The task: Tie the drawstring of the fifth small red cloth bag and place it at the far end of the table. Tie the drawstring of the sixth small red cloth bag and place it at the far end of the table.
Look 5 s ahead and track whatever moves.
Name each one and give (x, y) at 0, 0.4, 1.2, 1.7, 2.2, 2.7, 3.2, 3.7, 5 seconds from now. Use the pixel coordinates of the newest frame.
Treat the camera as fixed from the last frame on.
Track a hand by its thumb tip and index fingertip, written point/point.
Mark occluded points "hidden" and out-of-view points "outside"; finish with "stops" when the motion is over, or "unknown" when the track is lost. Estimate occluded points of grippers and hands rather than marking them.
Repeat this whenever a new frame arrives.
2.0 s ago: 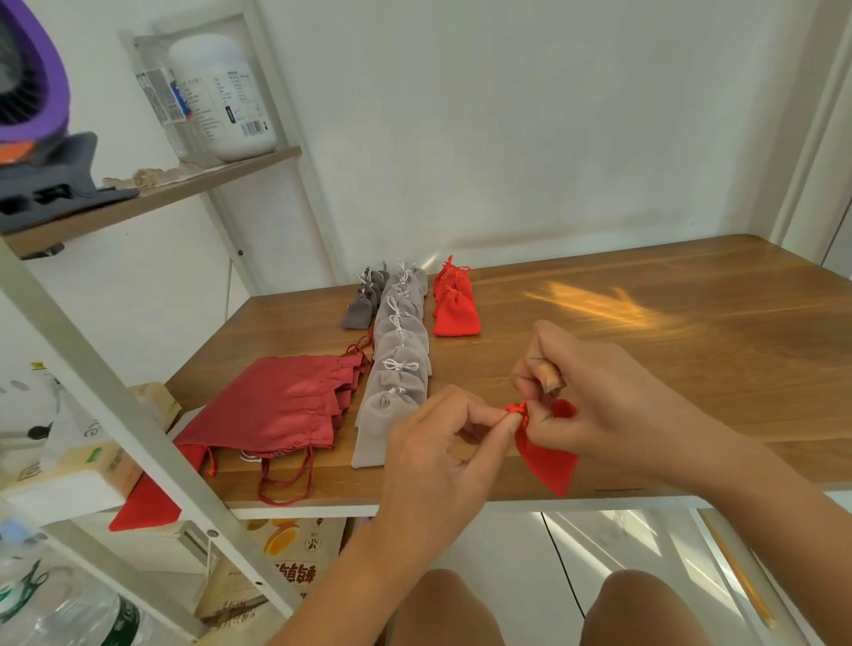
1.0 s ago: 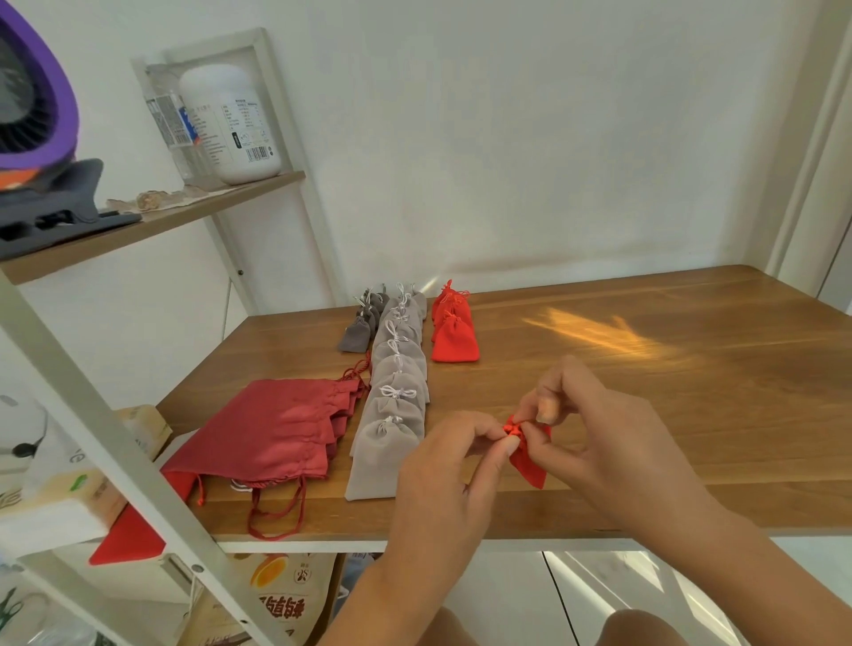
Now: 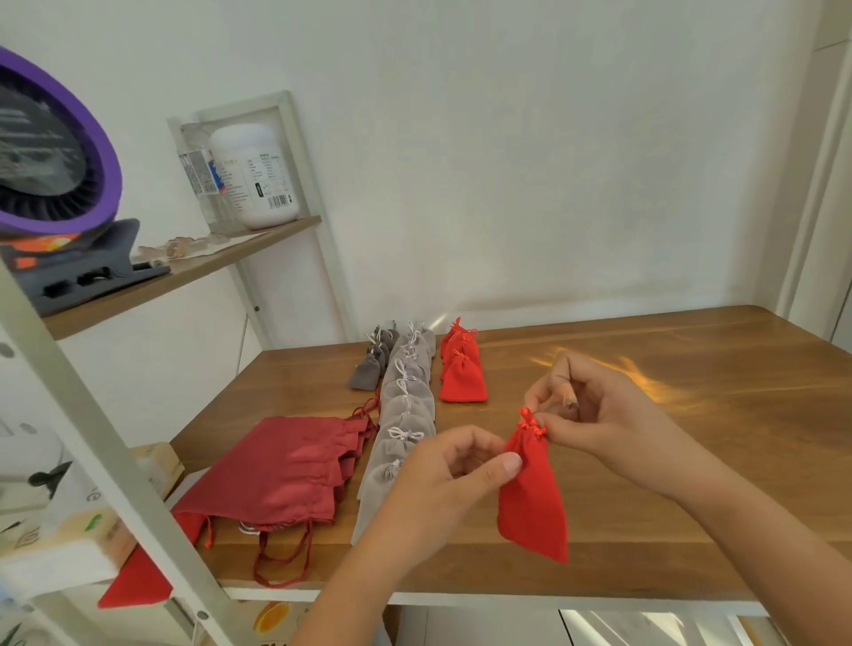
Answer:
small red drawstring bag: (531, 493) (474, 410) (466, 393) stops
small red drawstring bag: (144, 570) (144, 570) (144, 570) (144, 570) (144, 570) (135, 558) (194, 542) (454, 516) (517, 434)
left hand: (534, 464)/(521, 460) (464, 388)/(459, 395) (441, 358)/(439, 373) (312, 487)/(287, 480) (149, 558)/(152, 574) (109, 585)/(112, 573) (174, 560)/(139, 579) (420, 457)/(448, 474) (478, 409)/(474, 425)
right hand: (532, 421)/(566, 406) (530, 414)/(526, 379) (529, 415)/(527, 389) (526, 423)/(528, 408) (304, 536)/(285, 523) (305, 594)/(278, 546) (241, 552)/(236, 552) (466, 490)/(459, 496) (550, 432)/(543, 413)

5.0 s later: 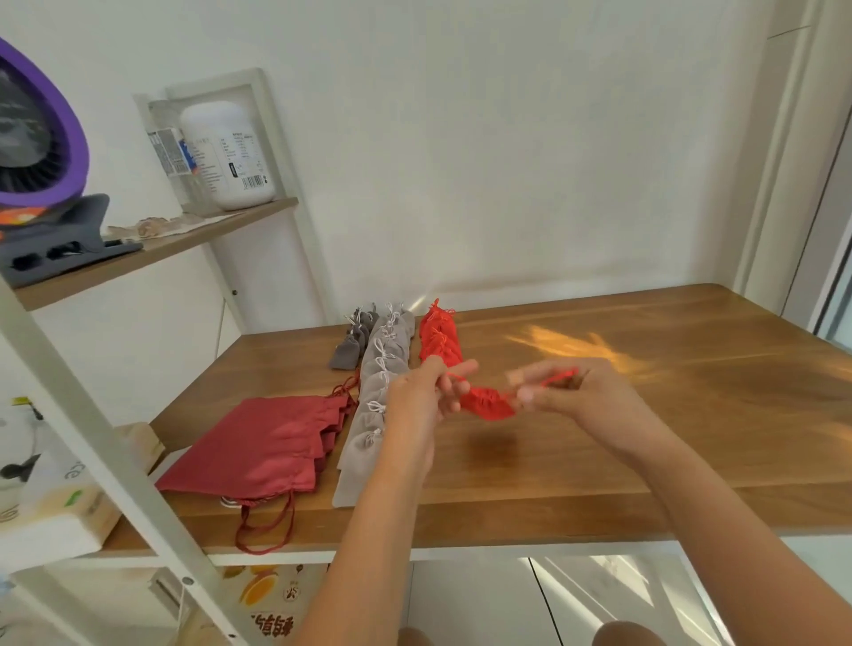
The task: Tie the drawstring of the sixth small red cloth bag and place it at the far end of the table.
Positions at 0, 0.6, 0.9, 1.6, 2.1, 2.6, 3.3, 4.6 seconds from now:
small red drawstring bag: (487, 402) (484, 441) (492, 446) (483, 448) (489, 466) (477, 461) (476, 485) (497, 462)
left hand: (450, 379)/(446, 392) (467, 446)/(475, 447) (477, 439)/(476, 459) (489, 452)/(494, 465) (497, 454)/(496, 475) (479, 442)/(484, 462) (475, 465)/(478, 455) (474, 441)/(463, 448)
right hand: (517, 398)/(511, 381) (510, 472)/(502, 464) (506, 465)/(496, 477) (489, 473)/(484, 460) (482, 450)/(469, 435) (475, 483)/(474, 461) (475, 478)/(479, 482) (527, 411)/(522, 422)

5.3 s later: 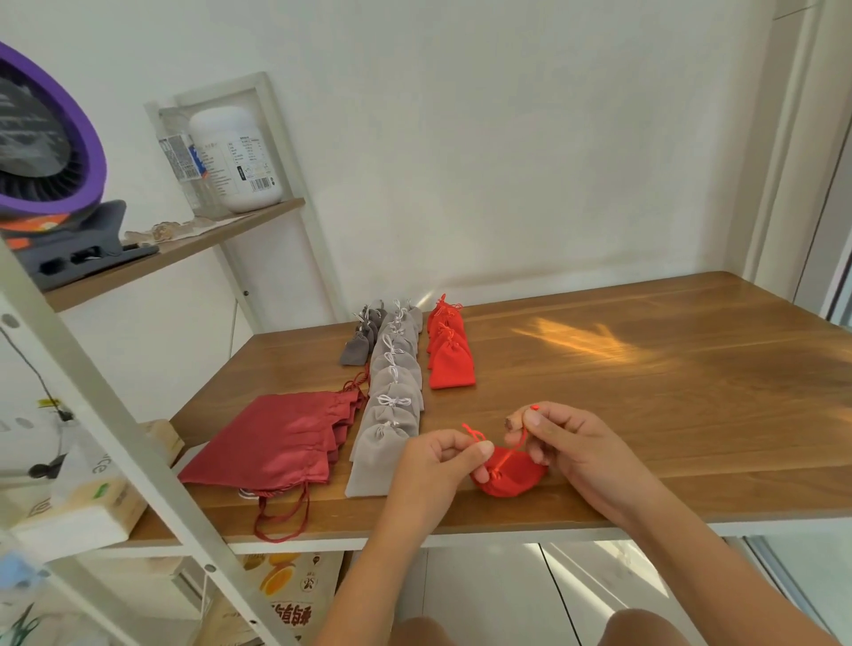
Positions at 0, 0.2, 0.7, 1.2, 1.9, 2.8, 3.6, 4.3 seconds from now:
small red drawstring bag: (510, 472) (503, 482) (509, 476) (515, 486) (488, 460) (497, 456) (500, 463) (511, 465)
left hand: (491, 443)/(489, 465) (485, 438)/(498, 454) (497, 443)/(510, 458) (512, 473)/(511, 497) (493, 453)/(498, 453) (489, 473)/(472, 455) (484, 466)/(465, 456) (489, 442)/(489, 428)
right hand: (518, 407)/(506, 431) (510, 437)/(494, 435) (505, 432)/(513, 419) (489, 444)/(485, 430) (504, 451)/(499, 451) (513, 428)/(509, 438) (492, 469)/(496, 468) (488, 440)/(478, 442)

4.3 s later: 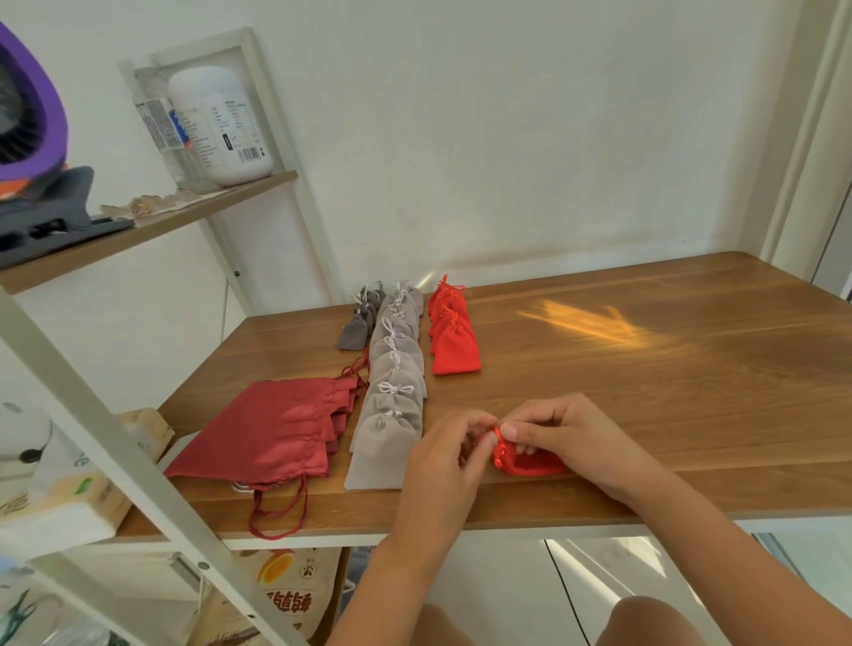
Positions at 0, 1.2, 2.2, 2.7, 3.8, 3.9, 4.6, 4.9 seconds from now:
small red drawstring bag: (524, 458) (515, 454) (514, 446) (502, 449) (514, 480) (516, 481) (519, 463) (525, 462)
left hand: (501, 434)/(500, 419) (493, 449)/(501, 452) (492, 456)/(497, 466) (477, 438)/(484, 454) (493, 456)/(503, 461) (500, 464)/(508, 466) (495, 432)/(504, 444) (504, 428)/(502, 453)
right hand: (501, 432)/(489, 433) (506, 425)/(506, 439) (511, 431)/(516, 437) (510, 444)/(512, 438) (508, 453)/(502, 456) (504, 455)/(503, 453) (500, 446)/(496, 427) (503, 447)/(506, 431)

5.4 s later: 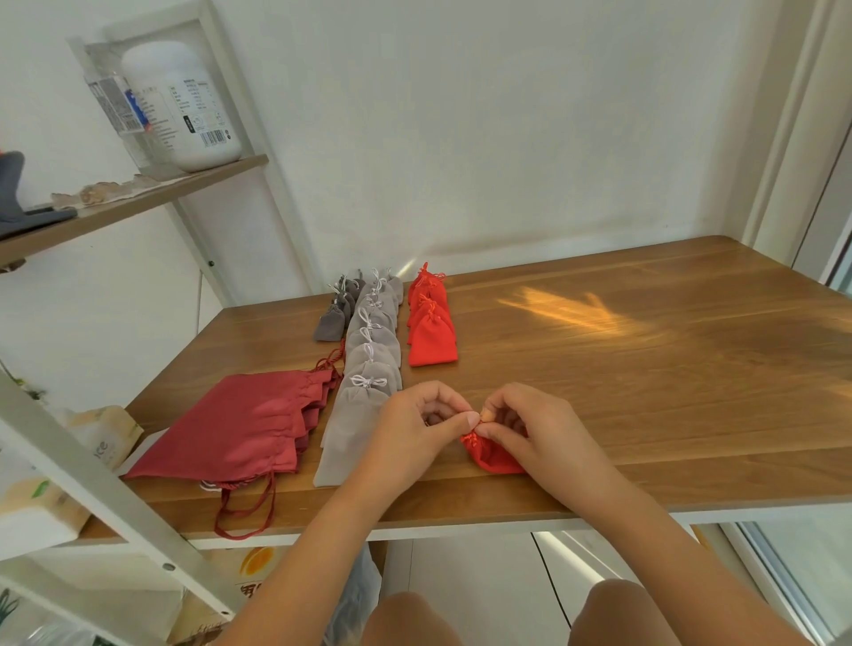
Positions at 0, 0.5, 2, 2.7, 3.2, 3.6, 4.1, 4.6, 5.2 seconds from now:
small red drawstring bag: (491, 453) (485, 447) (492, 439) (503, 439) (502, 444) (507, 448) (509, 463) (497, 436) (486, 431)
left hand: (479, 416)/(476, 414) (472, 420)/(474, 430) (474, 407)/(479, 418) (477, 407)/(479, 418) (478, 409)/(481, 417) (484, 412)/(483, 420) (489, 414)/(486, 414) (475, 404)/(480, 395) (465, 385)/(478, 376)
right hand: (476, 429)/(483, 425) (477, 443)/(491, 436) (484, 406)/(487, 416) (487, 414)/(486, 412) (490, 417)/(473, 402) (485, 407)/(484, 415) (491, 410)/(475, 397) (504, 395)/(499, 379) (491, 401)/(490, 397)

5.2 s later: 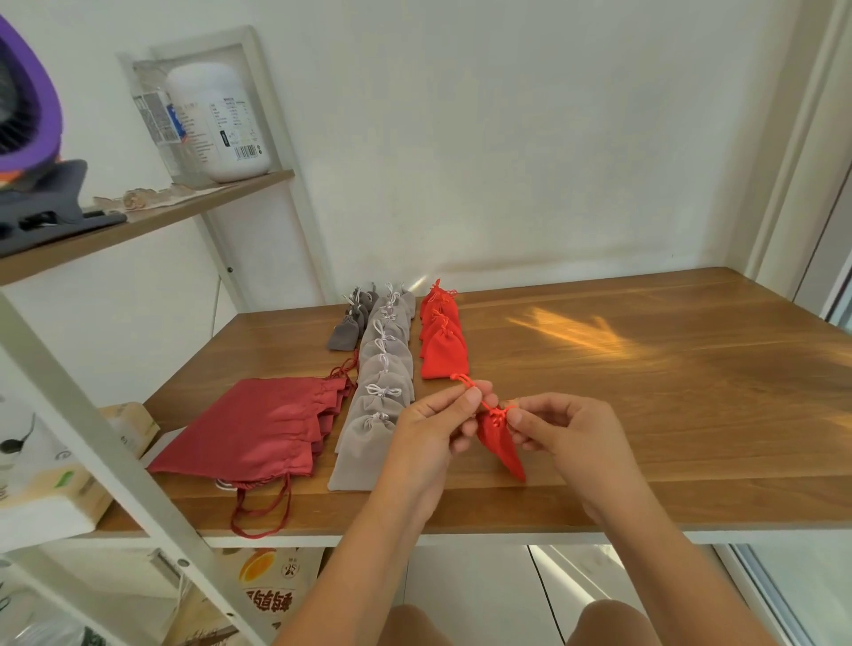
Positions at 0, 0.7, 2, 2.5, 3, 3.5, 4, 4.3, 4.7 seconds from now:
small red drawstring bag: (501, 442) (497, 472) (509, 403) (500, 393) (486, 408) (512, 411) (530, 428) stops
left hand: (481, 397)/(495, 389) (481, 446)/(486, 450) (497, 412)/(503, 418) (488, 399)/(496, 404) (482, 417)/(486, 413) (492, 433)/(487, 423) (505, 427)/(499, 419) (504, 423)/(503, 417) (503, 425)/(514, 413)
right hand: (505, 414)/(505, 410) (491, 445)/(475, 445) (495, 436)/(490, 406) (494, 414)/(501, 419) (495, 423)/(496, 426) (499, 438)/(499, 438) (500, 445)/(504, 428) (503, 436)/(504, 426) (508, 439)/(510, 426)

